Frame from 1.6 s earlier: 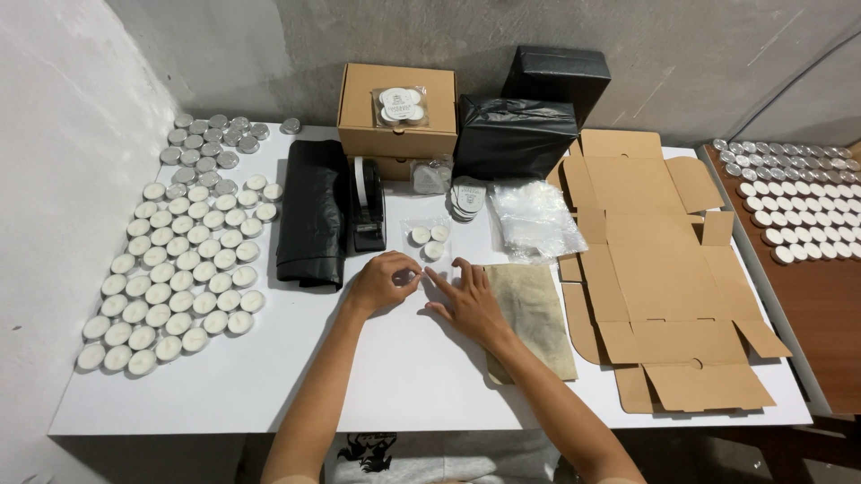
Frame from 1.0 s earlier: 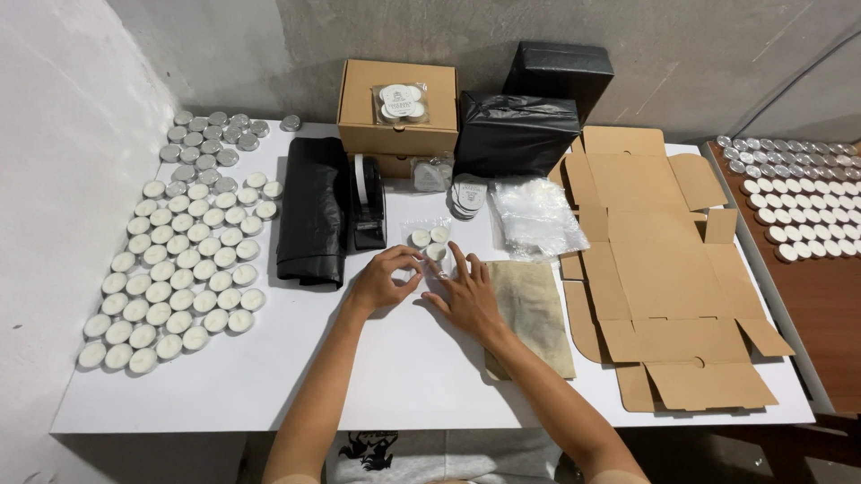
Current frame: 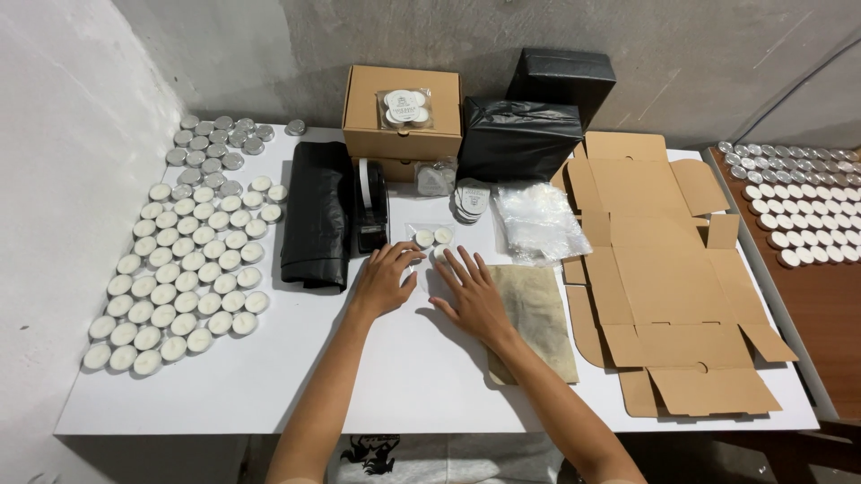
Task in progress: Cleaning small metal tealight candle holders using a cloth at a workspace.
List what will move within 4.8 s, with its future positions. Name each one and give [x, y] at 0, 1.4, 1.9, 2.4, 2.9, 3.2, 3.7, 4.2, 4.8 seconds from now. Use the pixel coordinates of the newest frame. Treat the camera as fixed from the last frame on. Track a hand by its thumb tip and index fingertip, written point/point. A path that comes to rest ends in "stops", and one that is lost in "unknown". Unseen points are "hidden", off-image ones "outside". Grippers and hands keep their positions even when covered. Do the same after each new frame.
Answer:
white tealight candle in a metal cup: [252, 251] [252, 251] [252, 251] [263, 257] [343, 261] [473, 289] [502, 293] [493, 287] [478, 274]
stained beige cloth: [531, 324] [531, 324] [531, 324] [531, 324] [531, 324] [531, 324] [525, 309] [506, 311] [499, 308]
left hand: [414, 274]/[422, 258] [423, 279]/[420, 274] [261, 265]/[257, 256] [275, 265]/[269, 249] [349, 264]/[336, 244] [469, 309]/[469, 283] [497, 309]/[494, 286] [485, 308]/[486, 280] [478, 293]/[472, 265]
right hand: [428, 299]/[434, 264] [436, 293]/[436, 264] [433, 292]/[435, 261] [442, 282]/[449, 255] [529, 300]/[554, 274] [518, 311]/[567, 276] [521, 293]/[548, 247] [502, 298]/[521, 282] [489, 282]/[486, 269]

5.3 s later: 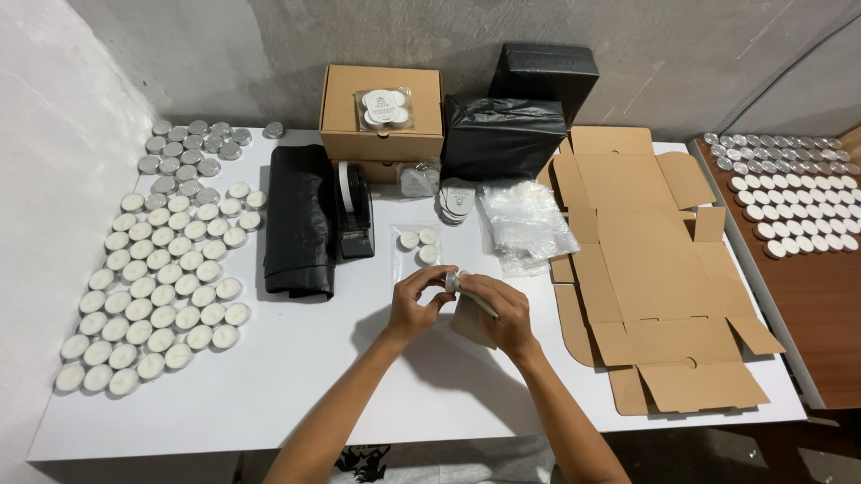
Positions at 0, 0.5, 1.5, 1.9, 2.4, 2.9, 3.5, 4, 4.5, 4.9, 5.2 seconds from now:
white tealight candle in a metal cup: [452, 282] [449, 284] [452, 287] [452, 284] [455, 283] [450, 280] [448, 280] [458, 289] [463, 296] stops
stained beige cloth: [475, 309] [475, 299] [478, 278] [484, 276] [480, 275] [478, 285] [480, 281] [480, 281] [487, 280] stops
left hand: [458, 295]/[454, 269] [456, 294]/[453, 268] [460, 301]/[459, 275] [457, 295]/[459, 268] [458, 296]/[459, 268] [457, 295]/[453, 268] [455, 292]/[455, 267] [461, 303]/[462, 277] [463, 307]/[464, 281] stops

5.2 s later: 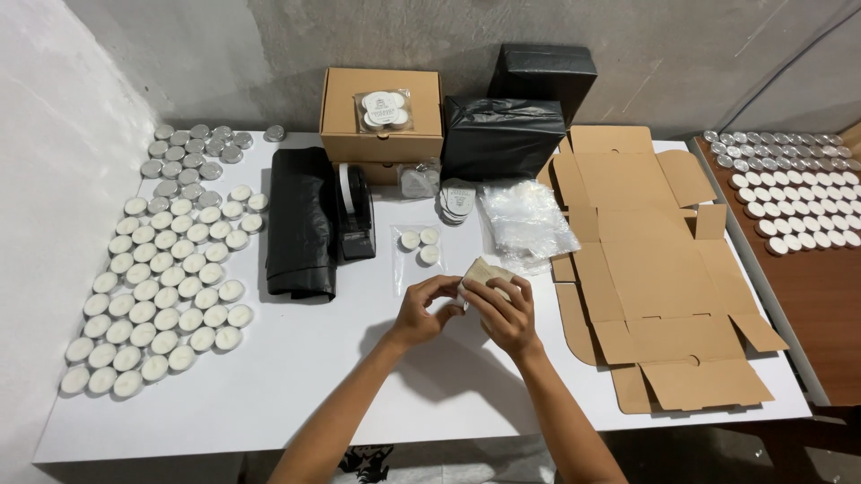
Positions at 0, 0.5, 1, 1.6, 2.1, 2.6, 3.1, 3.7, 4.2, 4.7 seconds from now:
white tealight candle in a metal cup: [463, 300] [461, 294] [451, 282] [447, 281] [450, 285] [454, 285] [455, 288] [458, 295] [461, 298] [449, 288]
left hand: [469, 310]/[467, 283] [464, 308]/[465, 281] [456, 294]/[453, 267] [454, 294]/[446, 268] [457, 295]/[453, 274] [457, 290]/[456, 270] [458, 296]/[460, 276] [464, 305]/[464, 281] [462, 310]/[468, 285] [449, 298]/[461, 276]

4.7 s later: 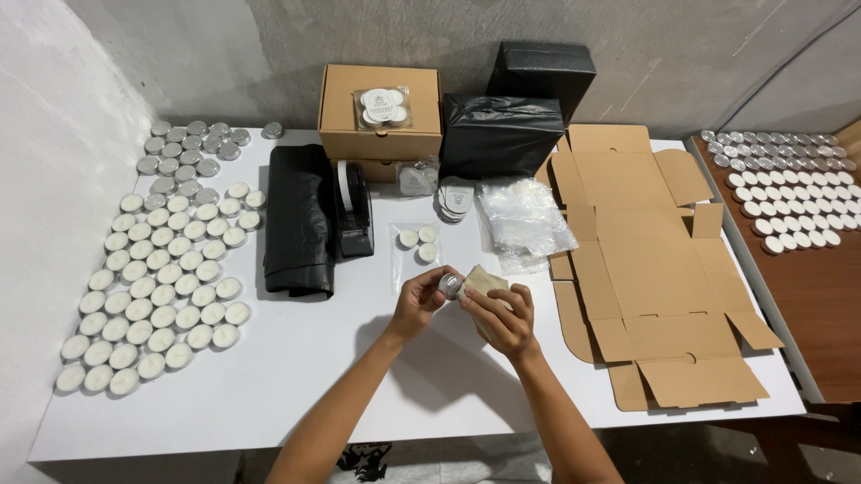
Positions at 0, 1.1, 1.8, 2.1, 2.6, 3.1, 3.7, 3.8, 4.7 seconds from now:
right hand: [471, 299]/[460, 300] [467, 293]/[466, 292] [473, 277]/[468, 277] [468, 282]/[465, 281] [473, 274]/[471, 273] [469, 280]/[464, 277] [468, 279]/[463, 279] [468, 280]/[463, 280] [466, 295]/[457, 294]

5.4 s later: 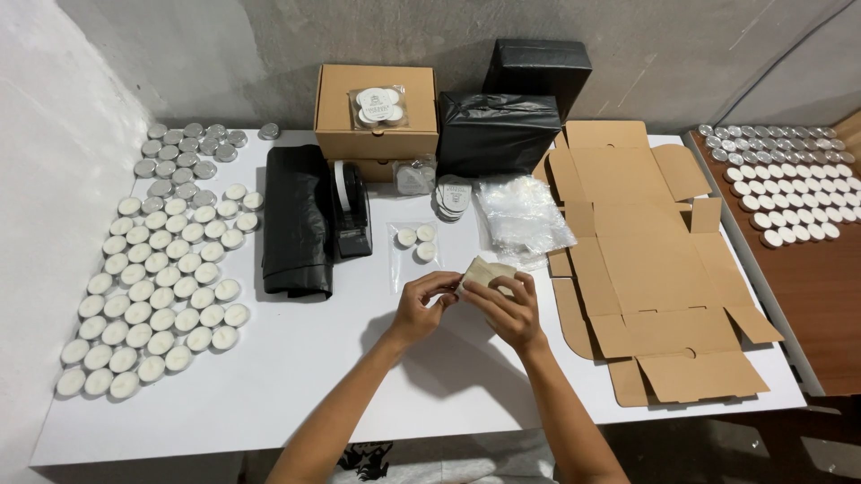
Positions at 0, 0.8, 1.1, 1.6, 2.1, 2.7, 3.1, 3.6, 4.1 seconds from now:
white tealight candle in a metal cup: [459, 289] [447, 278] [446, 277] [456, 281] [458, 286] [458, 290] [444, 278] stops
stained beige cloth: [487, 276] [472, 286] [474, 284] [484, 274] [485, 273] [486, 275] [479, 277] [472, 282] [472, 281]
left hand: [459, 296]/[463, 278] [450, 285]/[445, 268] [451, 285]/[445, 269] [453, 287]/[458, 270] [457, 292]/[460, 275] [457, 294]/[461, 279] [435, 277]/[448, 263] [450, 284]/[446, 266] [452, 286]/[450, 269]

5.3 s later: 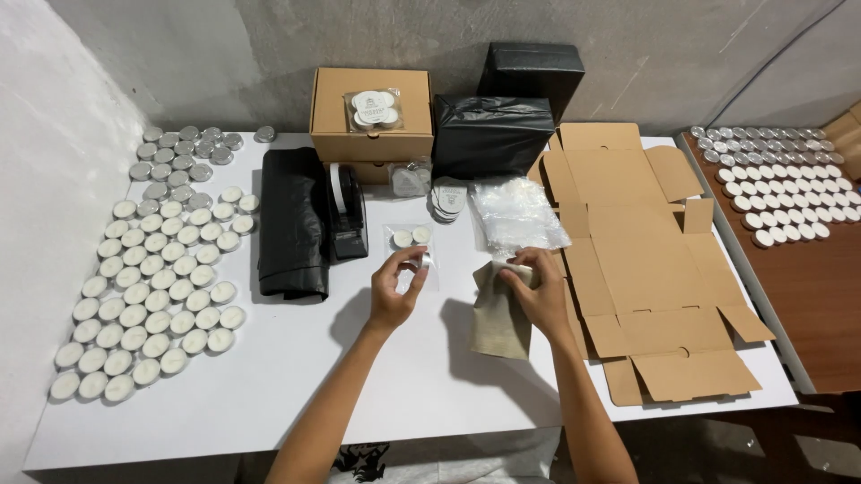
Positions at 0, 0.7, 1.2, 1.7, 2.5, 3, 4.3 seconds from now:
white tealight candle in a metal cup: [424, 261] [421, 259] [421, 258] [421, 258] [422, 271] [432, 282] [438, 282]
stained beige cloth: [502, 309] [511, 332] [524, 327] [520, 319] [504, 318] [518, 320] [518, 320]
left hand: [427, 268]/[423, 250] [425, 265]/[420, 248] [424, 265]/[421, 248] [422, 264]/[420, 248] [429, 280]/[428, 258] [436, 295]/[427, 253] [405, 277]/[401, 277]
right hand: [503, 269]/[519, 266] [517, 318]/[528, 303] [531, 310]/[541, 309] [538, 315]/[535, 293] [476, 320]/[502, 279] [459, 314]/[456, 274] [437, 297]/[436, 271]

